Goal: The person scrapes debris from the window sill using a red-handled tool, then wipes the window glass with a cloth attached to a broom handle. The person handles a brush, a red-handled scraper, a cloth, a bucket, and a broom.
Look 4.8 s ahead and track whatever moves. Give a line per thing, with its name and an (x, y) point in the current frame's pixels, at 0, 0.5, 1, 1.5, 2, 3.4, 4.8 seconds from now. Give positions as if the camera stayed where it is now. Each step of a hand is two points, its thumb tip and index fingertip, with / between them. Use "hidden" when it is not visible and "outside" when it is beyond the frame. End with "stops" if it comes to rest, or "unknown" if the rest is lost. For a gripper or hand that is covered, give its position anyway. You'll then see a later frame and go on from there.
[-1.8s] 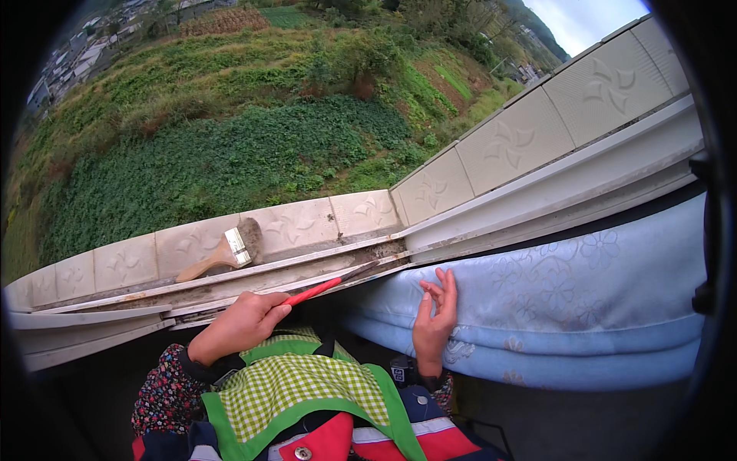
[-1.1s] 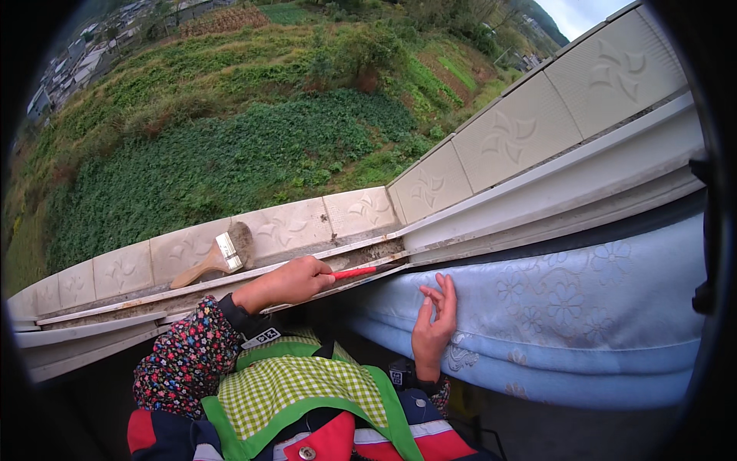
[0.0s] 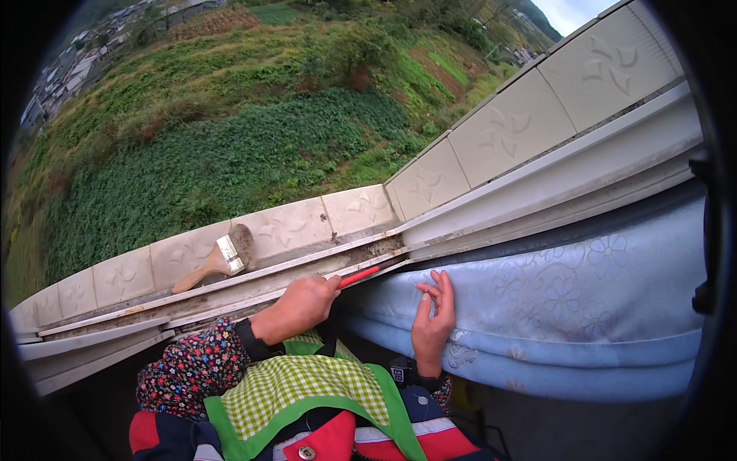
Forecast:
red-handled scraper: (363, 274) (372, 274) (270, 254) (281, 293) (318, 287) (403, 288) (428, 237)
left hand: (338, 296)/(336, 287) (337, 301)/(339, 285) (236, 290)/(237, 280) (249, 320)/(245, 311) (291, 312)/(294, 296) (349, 310)/(357, 298) (299, 290)/(299, 281)

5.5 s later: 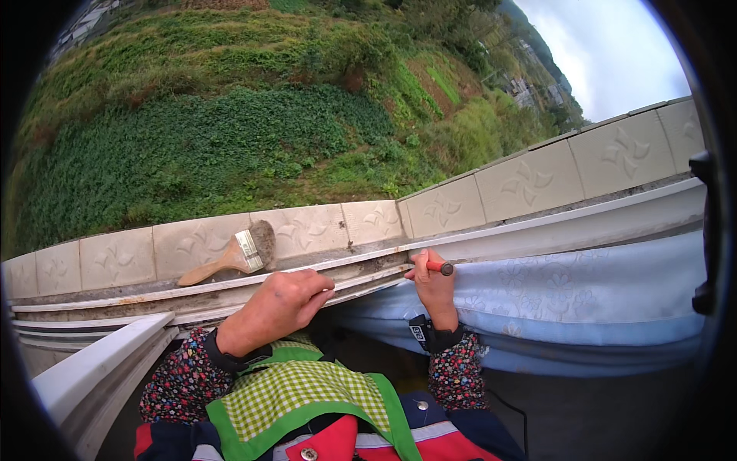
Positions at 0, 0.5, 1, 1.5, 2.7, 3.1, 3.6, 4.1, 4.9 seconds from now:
red-handled scraper: (428, 264) (418, 281) (413, 296) (407, 315) (402, 275) (404, 291) (427, 291) (420, 291) (423, 286)
left hand: (330, 296)/(328, 290) (330, 299)/(329, 292) (328, 300)/(327, 293) (327, 300)/(326, 293) (317, 297)/(317, 291) (318, 292)/(317, 287) (348, 265)/(355, 261) (339, 266)/(360, 266) (341, 274)/(339, 268)
right hand: (422, 248)/(412, 258) (410, 266)/(399, 273) (407, 280)/(394, 279) (401, 296)/(391, 290) (401, 260)/(390, 272) (395, 273)/(383, 276) (425, 272)/(411, 274) stops

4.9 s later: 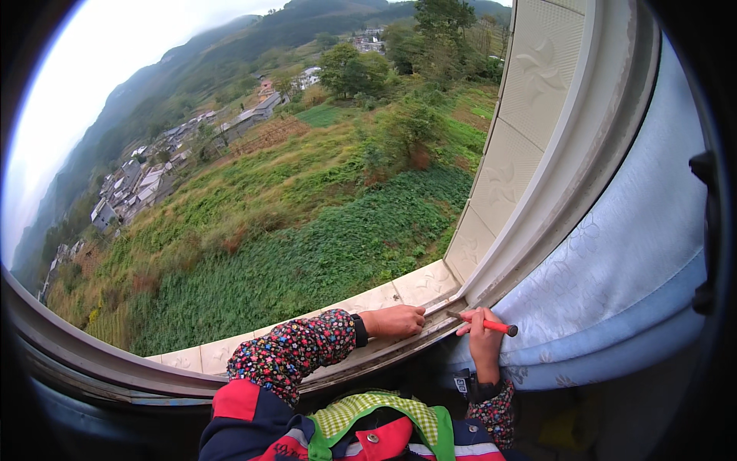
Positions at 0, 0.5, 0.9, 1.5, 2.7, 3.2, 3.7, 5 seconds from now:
left hand: (410, 336)/(408, 331) (402, 288)/(402, 286) (364, 266)/(360, 269) (401, 334)/(413, 325) (355, 267)/(348, 268) (416, 325)/(429, 321) (400, 335)/(417, 330) (402, 339)/(401, 335)

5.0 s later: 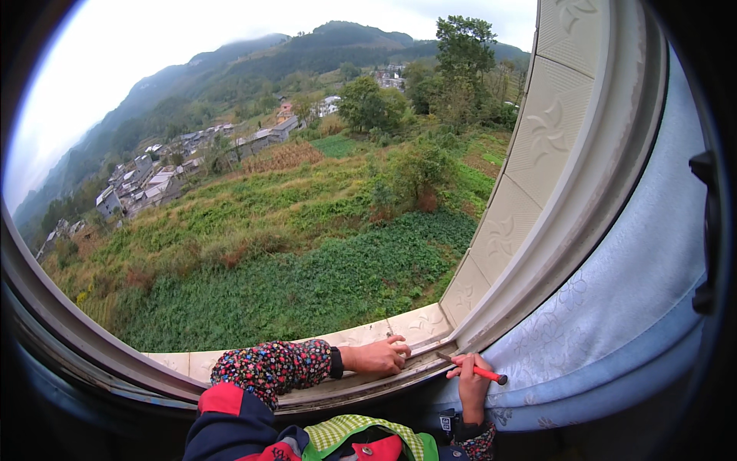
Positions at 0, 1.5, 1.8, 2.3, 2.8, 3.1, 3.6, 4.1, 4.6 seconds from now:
red-handled scraper: (472, 369) (471, 369) (470, 369) (468, 371) (467, 374) (467, 374) (466, 375) (467, 374) (460, 379)
left hand: (391, 375)/(391, 371) (400, 366)/(413, 363) (396, 372)/(410, 367) (398, 352)/(396, 351) (396, 368)/(409, 362) (389, 371)/(393, 365) (383, 373)/(380, 371) (397, 367)/(394, 364) (372, 306)/(369, 310)
right hand: (468, 355)/(456, 361) (467, 354)/(455, 362) (466, 355)/(455, 361) (465, 356)/(455, 365) (464, 358)/(454, 366) (462, 359)/(453, 367) (461, 360)/(453, 369) (462, 359)/(453, 367) (452, 360)/(445, 366)

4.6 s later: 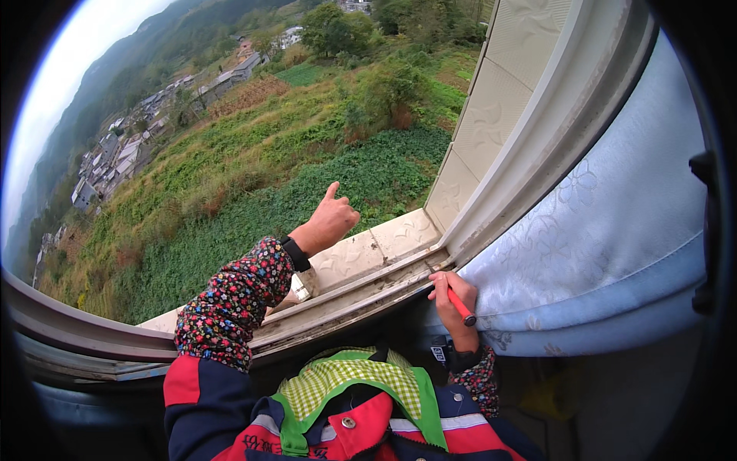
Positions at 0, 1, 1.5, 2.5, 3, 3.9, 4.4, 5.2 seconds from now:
red-handled scraper: (451, 296) (443, 291) (432, 307) (428, 298) (433, 294) (434, 291) (445, 286) (449, 273)
left hand: (347, 221)/(344, 225) (364, 253)/(360, 250) (362, 261)/(354, 260) (354, 267)/(346, 266) (353, 268)/(345, 267) (352, 270)/(345, 268) (351, 285)/(348, 284) (346, 281)/(346, 281)
right hand: (441, 274)/(434, 282) (428, 280)/(425, 285) (422, 304)/(416, 298) (414, 297)/(405, 294) (419, 294)/(413, 290) (420, 289)/(411, 286) (428, 284)/(420, 280) (436, 266)/(433, 266)

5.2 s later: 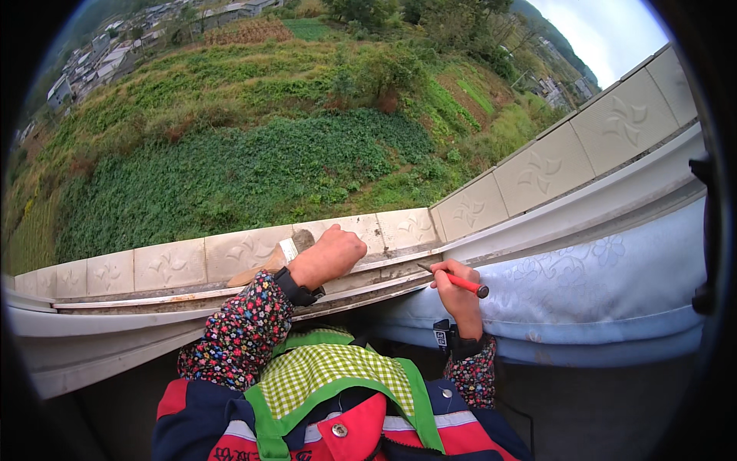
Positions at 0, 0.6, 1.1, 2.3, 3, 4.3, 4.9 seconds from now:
red-handled scraper: (451, 279) (436, 282) (442, 280) (457, 281) stops
left hand: (347, 260)/(347, 260) (352, 256)/(354, 259) (376, 282)/(378, 281) (366, 287)/(361, 284) stops
right hand: (442, 269)/(437, 267) (423, 270)/(419, 273) (425, 273)/(419, 275) (445, 272)/(437, 273) stops

